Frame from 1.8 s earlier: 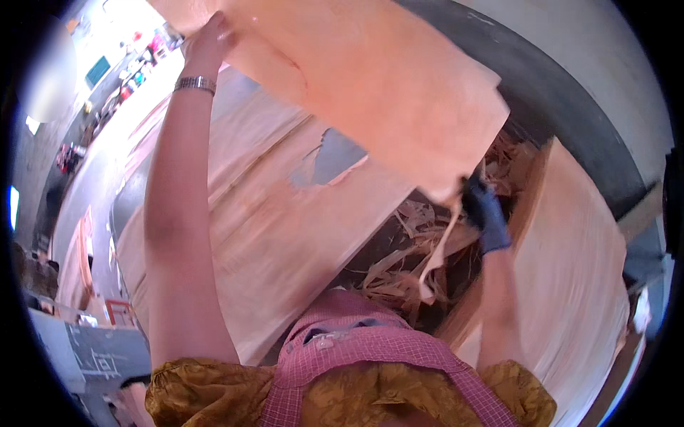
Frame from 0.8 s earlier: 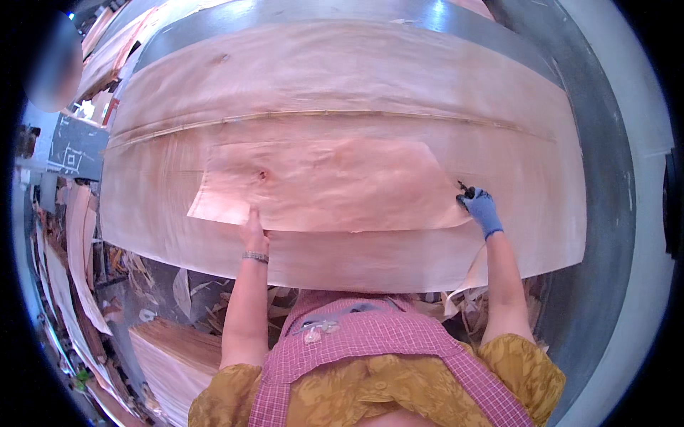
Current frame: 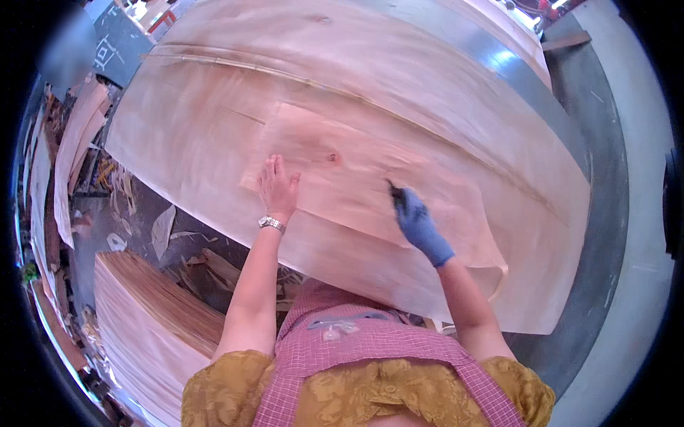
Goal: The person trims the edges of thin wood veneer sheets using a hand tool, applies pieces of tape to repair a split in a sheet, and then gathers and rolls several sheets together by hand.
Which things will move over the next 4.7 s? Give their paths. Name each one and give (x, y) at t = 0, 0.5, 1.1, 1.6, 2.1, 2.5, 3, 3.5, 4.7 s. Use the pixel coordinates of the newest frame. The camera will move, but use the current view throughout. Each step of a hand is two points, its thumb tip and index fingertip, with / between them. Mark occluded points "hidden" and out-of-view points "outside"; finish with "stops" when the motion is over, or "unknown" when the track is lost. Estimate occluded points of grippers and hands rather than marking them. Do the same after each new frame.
black utility knife: (395, 193) (291, 146) (289, 145) (297, 168) (337, 217) (388, 240) (474, 265) (512, 219) (372, 144)
left hand: (295, 174)/(279, 155) (279, 148)/(274, 134) (276, 145)/(273, 131) (277, 147)/(275, 130) (304, 157)/(294, 134) (323, 179)/(303, 146) (318, 178)/(300, 145) (326, 183)/(308, 150) (317, 151)/(312, 115)
right hand: (396, 201)/(400, 194) (291, 152)/(302, 146) (293, 155)/(300, 145) (305, 180)/(309, 170) (347, 230)/(346, 220) (400, 249)/(397, 240) (475, 268)/(474, 265) (508, 226)/(506, 221) (381, 151)/(380, 146)

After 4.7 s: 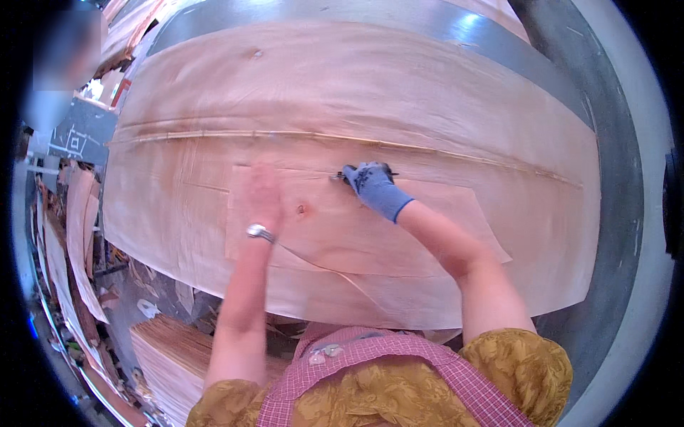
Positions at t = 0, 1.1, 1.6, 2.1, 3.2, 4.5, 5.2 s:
black utility knife: (347, 176) (484, 240) (498, 284) (436, 242) (443, 242) (393, 239) (127, 258)
left hand: (294, 198)/(277, 164) (412, 219)/(404, 184) (411, 220)/(407, 186) (411, 192)/(411, 176) (249, 222)/(245, 210) (139, 306)/(133, 296) (31, 162)/(32, 159)
right hand: (358, 181)/(357, 175) (489, 247)/(489, 242) (501, 292)/(502, 286) (437, 245)/(443, 241) (442, 244)/(448, 237) (394, 240)/(390, 233) (126, 260)/(122, 249)

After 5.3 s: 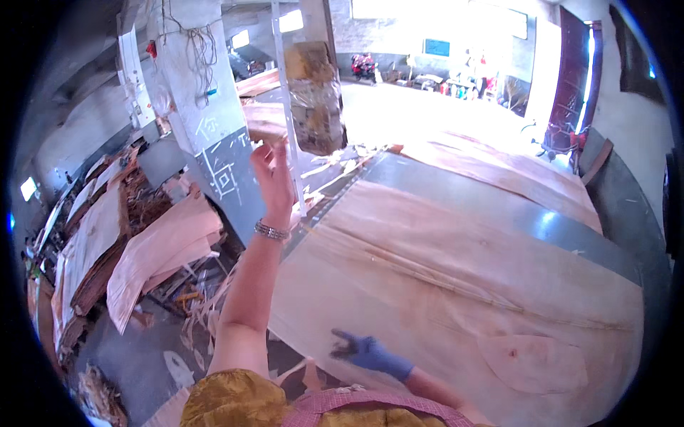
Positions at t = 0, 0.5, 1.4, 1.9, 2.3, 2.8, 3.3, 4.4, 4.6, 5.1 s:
black utility knife: (344, 350) (298, 0) (242, 214) (209, 220) (240, 214) (284, 240) (322, 227) (251, 259) (227, 308) outside
strip of white tape: (289, 117) (301, 116) (224, 255) (196, 238) (236, 219) (315, 232) (333, 222) (250, 249) (237, 290) (289, 370)
left hand: (278, 151)/(270, 148) (315, 228)/(308, 229) (222, 164)/(237, 171) (198, 201)/(202, 209) (233, 191)/(233, 191) (327, 208)/(328, 207) (346, 219)/(353, 219) (254, 253)/(258, 250) (245, 275)/(250, 272) (340, 318)/(341, 314)
right hand: (342, 351)/(335, 338) (282, 21)/(305, 2) (236, 206)/(242, 199) (209, 214)/(218, 194) (238, 212)/(240, 209) (288, 241)/(298, 238) (335, 227)/(340, 235) (249, 257)/(256, 258) (226, 303)/(233, 305) outside

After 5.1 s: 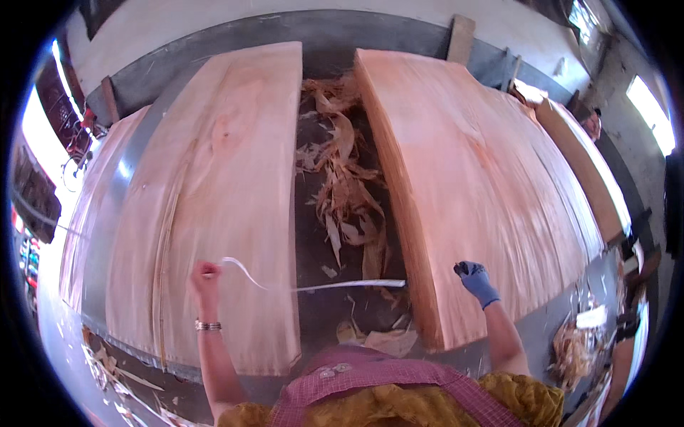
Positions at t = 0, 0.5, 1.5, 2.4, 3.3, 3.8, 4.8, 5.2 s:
black utility knife: (462, 269) (344, 170) (259, 159) (238, 121) (270, 91) (274, 85) (276, 69) (282, 86)
strip of white tape: (305, 288) (334, 184) (239, 165) (252, 129) (284, 101) (281, 89) (285, 86) (287, 84)
left hand: (219, 268)/(215, 268) (313, 168)/(309, 167) (225, 171)/(219, 170) (225, 137)/(217, 130) (266, 106)/(260, 103) (267, 86)/(261, 78) (245, 95)/(242, 94) (265, 84)/(261, 79)
right hand: (458, 273)/(453, 268) (332, 167)/(324, 173) (252, 163)/(254, 166) (228, 125)/(230, 128) (268, 91)/(268, 94) (270, 86)/(272, 88) (278, 71)/(276, 67) (284, 86)/(284, 86)

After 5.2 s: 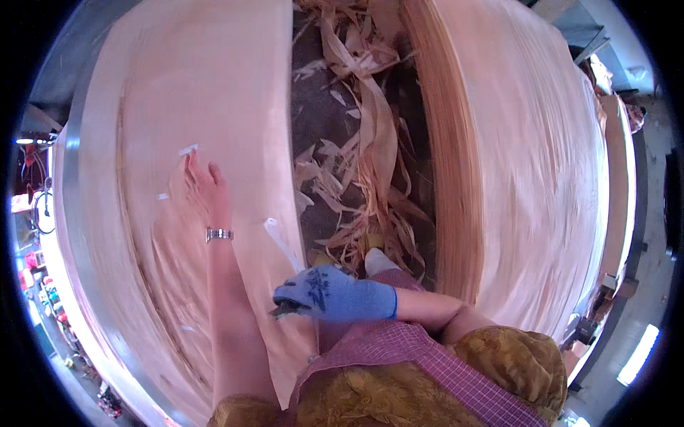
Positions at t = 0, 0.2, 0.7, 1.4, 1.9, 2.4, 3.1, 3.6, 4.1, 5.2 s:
black utility knife: (285, 309) (359, 282) (312, 265) (361, 182) (401, 180) (352, 169) (357, 195) (350, 173) (383, 218) (147, 288)
strip of white tape: (284, 246) (318, 249) (372, 249) hidden hidden hidden (324, 209) (312, 248) (300, 287) (321, 406)
narrow pointed veneer strip: hidden hidden hidden hidden (356, 141) (356, 141) (356, 141) (349, 150) (348, 199) (153, 338)
left hand: (210, 162)/(194, 148) (245, 144)/(226, 127) (279, 124)/(254, 109) (274, 153)/(236, 147) (266, 166)/(221, 161) (256, 162)/(216, 158) (279, 161)/(246, 143) (278, 151)/(236, 146) (278, 172)/(245, 151) (252, 353)/(244, 338)
right hand: (292, 309)/(287, 296) (363, 286)/(353, 278) (314, 283)/(317, 258) (354, 189)/(350, 186) (394, 182)/(390, 179) (348, 172)/(343, 164) (354, 201)/(354, 196) (344, 174)/(346, 166) (378, 221)/(358, 217) (153, 299)/(148, 291)

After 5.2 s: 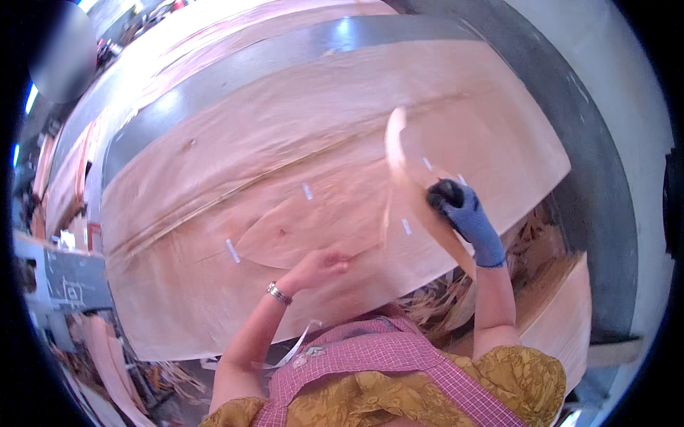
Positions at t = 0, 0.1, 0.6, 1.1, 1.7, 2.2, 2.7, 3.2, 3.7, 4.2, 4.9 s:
black utility knife: (444, 194) (383, 177) (233, 148) (218, 125) (194, 144) (204, 148) (242, 121) (198, 137) (245, 138) (228, 133) (250, 68)
strip of white tape: (294, 350) (278, 341) (213, 299) (209, 252) (215, 247) stops
narrow pointed veneer strip: (422, 203) (346, 197) (188, 168) (189, 139) (199, 140) (199, 140) (199, 140) (199, 140) (199, 140) (201, 142) (203, 89)
left hand: (344, 274)/(347, 262) (316, 227)/(327, 223) (190, 173)/(192, 174) (185, 151)/(183, 149) (182, 149)/(181, 145) (188, 146)/(186, 146) (198, 144)/(185, 143) (198, 145)/(185, 143) (197, 143)/(184, 144) (197, 144)/(190, 130) (207, 143)/(192, 121)
right hand: (435, 198)/(433, 190) (370, 187)/(367, 184) (230, 159)/(236, 155) (216, 134)/(220, 132) (199, 144)/(201, 140) (209, 147)/(214, 143) (243, 121)/(245, 118) (202, 134)/(201, 131) (248, 141)/(250, 135) (229, 132)/(234, 127) (241, 76)/(248, 71)

